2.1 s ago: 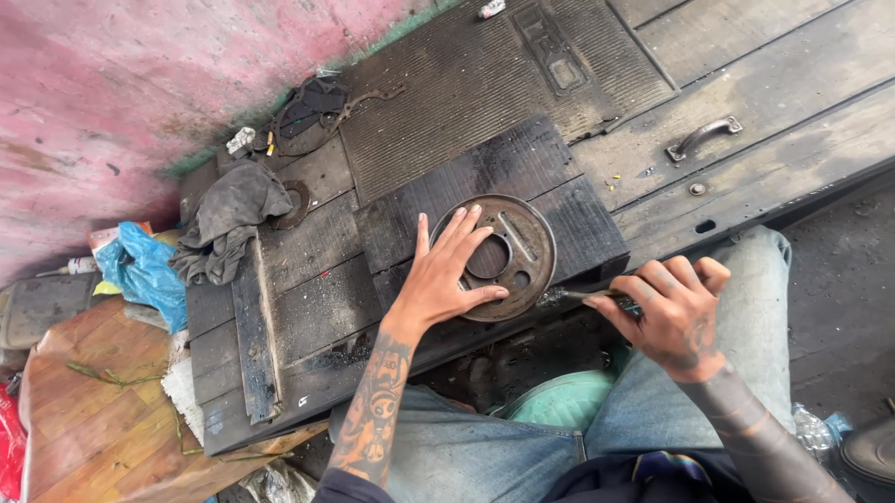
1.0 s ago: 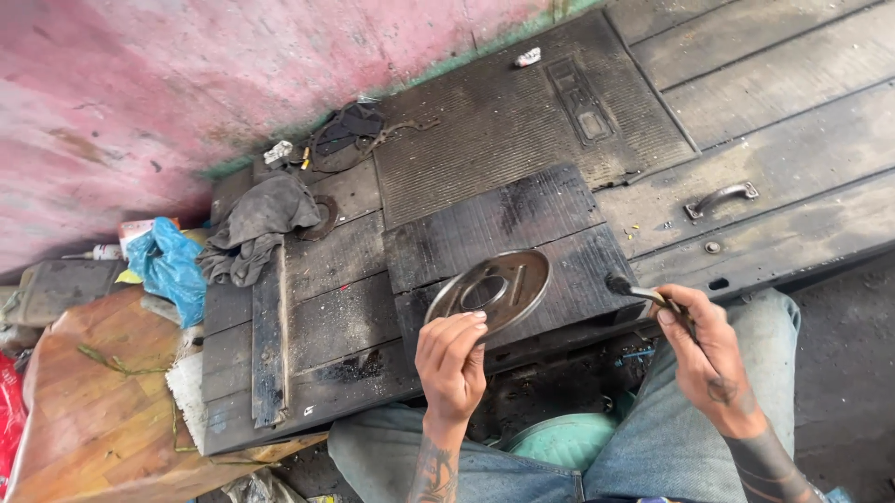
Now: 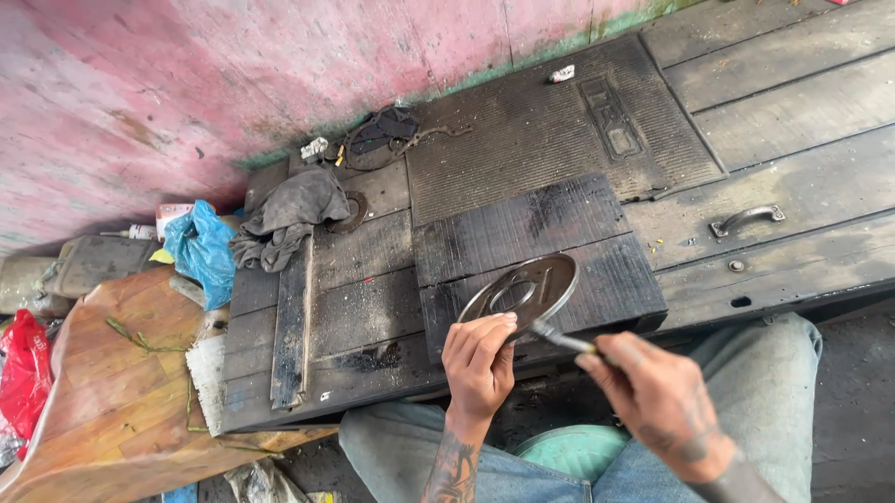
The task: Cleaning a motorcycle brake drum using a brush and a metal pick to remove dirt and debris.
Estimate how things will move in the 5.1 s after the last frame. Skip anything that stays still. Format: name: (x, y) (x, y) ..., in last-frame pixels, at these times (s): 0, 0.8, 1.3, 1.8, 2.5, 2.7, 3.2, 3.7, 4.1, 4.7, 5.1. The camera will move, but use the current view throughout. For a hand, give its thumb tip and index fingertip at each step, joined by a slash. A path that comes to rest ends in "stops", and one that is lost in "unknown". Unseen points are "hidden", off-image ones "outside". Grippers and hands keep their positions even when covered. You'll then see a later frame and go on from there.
round metal brake drum plate: (519, 298) (516, 300) (522, 299) (532, 292) stops
small brush with yellow-tipped handle: (583, 348) (616, 303) (589, 330) (677, 281) (599, 319) (596, 328) (610, 302) (613, 295) (602, 308) (622, 288) (604, 310)
left hand: (509, 340)/(515, 325) (508, 343)/(513, 332) (523, 340)/(527, 329) (510, 324)/(515, 315) (525, 336)/(527, 324) (527, 335)/(531, 321) (545, 319)/(545, 307) (521, 325)/(520, 313) (519, 325)/(520, 309) (512, 324)/(517, 313) (524, 317)/(524, 308)
right hand: (585, 364)/(596, 354) (616, 320)/(628, 315) (589, 349)/(603, 339) (678, 296)/(688, 285) (609, 341)/(600, 309) (605, 349)/(597, 317) (620, 322)/(614, 293) (623, 313)/(619, 288) (609, 334)/(606, 299) (628, 317)/(622, 284) (620, 333)/(610, 300)

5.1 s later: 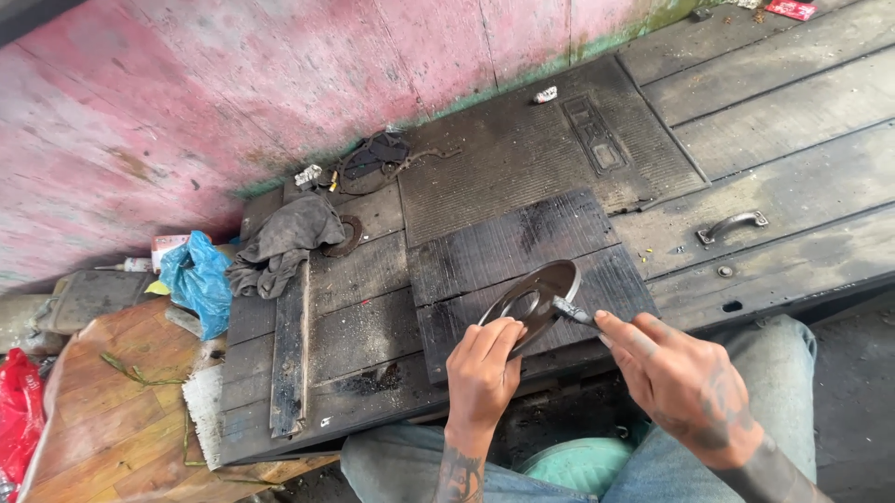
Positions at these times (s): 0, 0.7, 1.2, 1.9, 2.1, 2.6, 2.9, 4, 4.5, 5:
small brush with yellow-tipped handle: (597, 324) (598, 311) (572, 340) (603, 302) (591, 324) (606, 325) (608, 308) (605, 319) (611, 310) (604, 306)
left hand: (519, 335)/(519, 326) (534, 326)/(529, 315) (511, 341)/(512, 320) (503, 336)/(513, 321) (514, 334)/(519, 323) (533, 328)/(538, 320) (537, 328)/(534, 318) (532, 345)/(533, 328) (532, 336)/(536, 324) (522, 344)/(520, 325)
right hand: (614, 347)/(602, 314) (611, 330)/(602, 303) (585, 358)/(575, 329) (614, 323)/(607, 298) (606, 343)/(601, 310) (616, 344)/(607, 317) (614, 326)/(611, 302) (611, 343)/(609, 313) (618, 334)/(615, 303) (613, 323)/(607, 301)

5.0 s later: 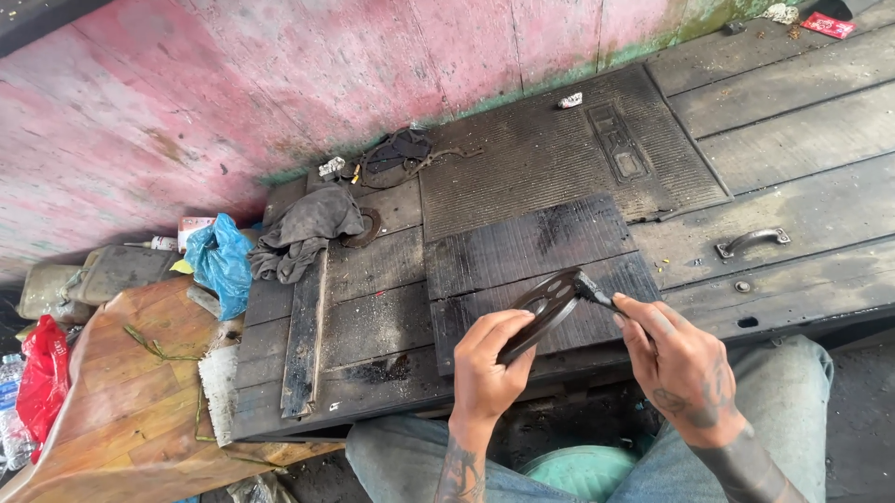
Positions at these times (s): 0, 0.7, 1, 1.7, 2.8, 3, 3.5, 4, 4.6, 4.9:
round metal brake drum plate: (538, 312) (538, 311) (539, 308) (539, 301) (504, 307) (508, 319) (519, 333) (535, 366) (534, 377) (513, 361)
small brush with yellow-tipped handle: (615, 305) (600, 330) (592, 340) (616, 309) (603, 314) (590, 296) (577, 282) (550, 301) (554, 306) (600, 317)
left hand: (532, 337)/(532, 318) (530, 347)/(533, 322) (539, 341)/(536, 316) (541, 332)/(540, 307) (461, 318)/(484, 315) (465, 326)/(486, 326) (476, 327)/(500, 333) (469, 354)/(512, 350) (441, 354)/(506, 350) (417, 340)/(491, 343)
right hand: (624, 321)/(619, 300) (609, 353)/(603, 321) (599, 362)/(594, 332) (622, 325)/(618, 302) (611, 338)/(604, 310) (601, 317)/(592, 292) (594, 295)/(578, 276) (567, 312)/(535, 299) (572, 320)/(544, 303) (616, 339)/(599, 307)

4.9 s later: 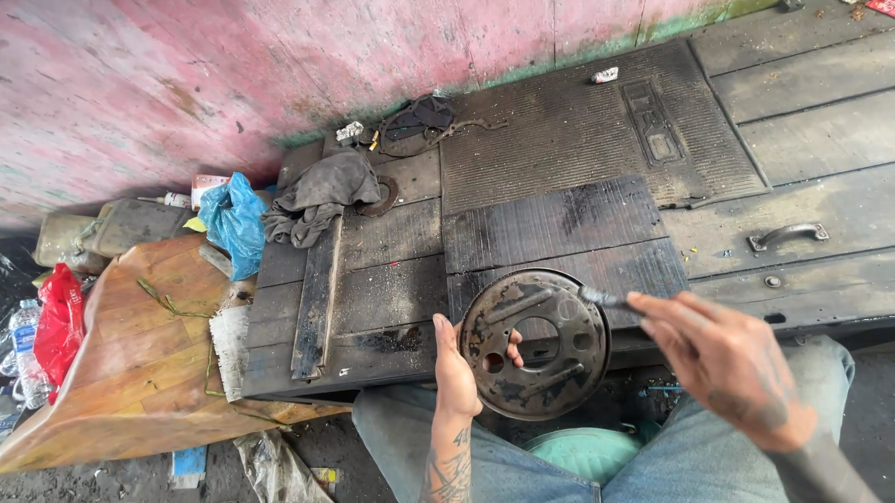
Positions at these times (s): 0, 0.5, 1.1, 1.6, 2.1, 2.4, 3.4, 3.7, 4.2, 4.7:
round metal brake drum plate: (534, 344) (561, 357) (556, 358) (569, 361) (566, 361) (551, 355) (563, 356) (566, 347) (535, 324) (518, 322)
small brush with yellow-tipped handle: (632, 306) (558, 329) (605, 305) (592, 321) (587, 323) (642, 289) (597, 331) (555, 367) (576, 382) (568, 392)
left hand: (437, 315)/(512, 324) (483, 330)/(547, 342) (468, 339)/(532, 328) (493, 341)/(554, 329) (499, 347)/(556, 334) (475, 358)/(532, 331) (469, 354)/(545, 343) (459, 347)/(541, 330) (443, 340)/(504, 328) (434, 351)/(496, 332)
right hand: (648, 329)/(632, 295) (570, 349)/(551, 323) (620, 312)/(593, 298) (610, 326)/(580, 318) (599, 330)/(576, 322) (657, 298)/(634, 288) (623, 332)/(589, 329) (573, 376)/(546, 366) (580, 393)/(566, 376) (578, 406)/(558, 390)

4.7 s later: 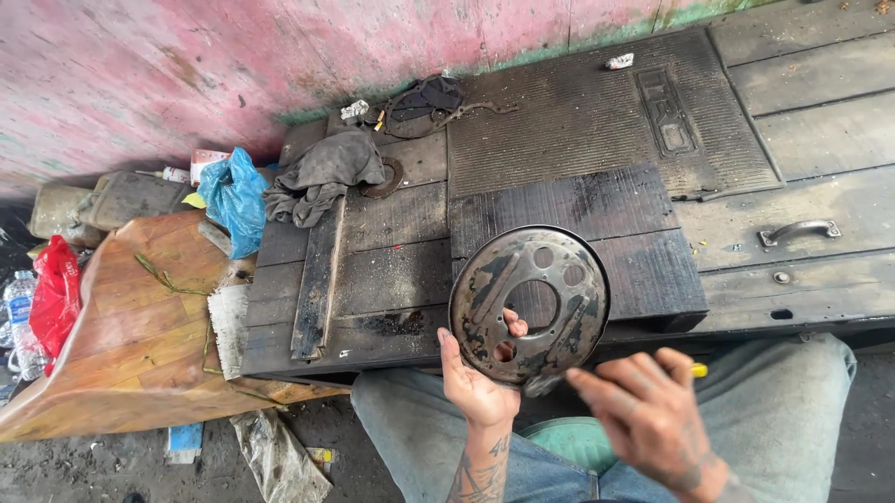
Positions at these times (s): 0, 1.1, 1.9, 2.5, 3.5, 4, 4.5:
round metal brake drum plate: (529, 306) (530, 309) (551, 298) (566, 257) (580, 227) (560, 232) (551, 240)
small brush with yellow-tipped handle: (578, 377) (623, 319) (595, 315) (590, 280) (601, 266) (601, 270) (571, 291)
left hand: (441, 332)/(505, 315) (450, 351)/(501, 323) (516, 354)/(524, 334) (543, 289)/(540, 292) (562, 242)/(549, 266) (537, 227)/(532, 252) (518, 223)/(520, 251)
right hand: (588, 392)/(568, 375) (631, 328)/(620, 313) (592, 323)/(583, 302) (599, 295)/(584, 281) (603, 271)/(601, 265) (605, 281)/(597, 268) (571, 305)/(565, 296)

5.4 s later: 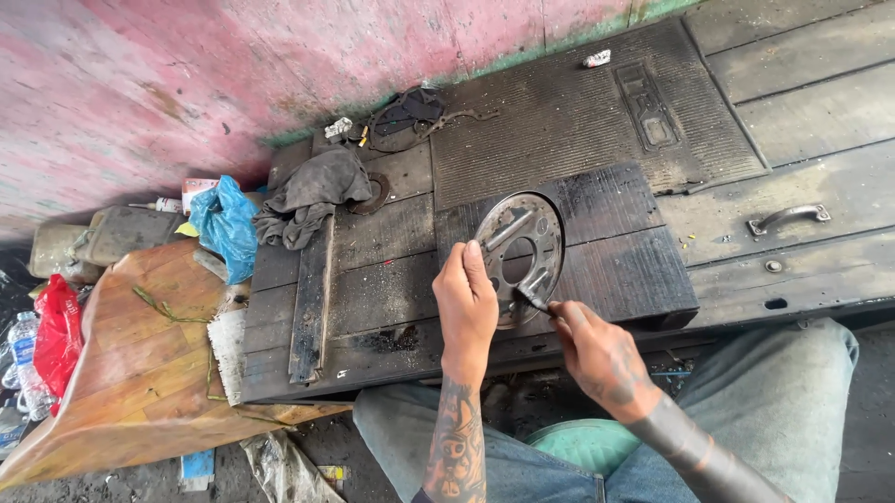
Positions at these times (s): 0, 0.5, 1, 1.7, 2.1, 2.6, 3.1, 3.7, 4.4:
round metal brake drum plate: (517, 260) (536, 254) (527, 264) (535, 255) (545, 235) (542, 246) (550, 245) (550, 245) (555, 239)
small brush with yellow-tipped handle: (554, 310) (568, 281) (562, 294) (583, 262) (584, 257) (576, 276) (576, 273) (580, 271) (592, 254)
left hand: (467, 245)/(481, 274) (518, 257)/(517, 277) (523, 300)/(514, 277) (521, 270)/(507, 227) (550, 294)/(516, 240) (524, 296)/(520, 283) (525, 287)/(526, 280) (525, 280)/(525, 268) (533, 269)/(530, 243)
right hand: (557, 326)/(555, 317) (570, 300)/(562, 291) (565, 302)/(563, 294) (586, 266)/(585, 262) (590, 269)/(587, 264) (585, 285)/(582, 278) (580, 287)/(581, 286) (583, 280)/(583, 277) (593, 266)/(597, 263)

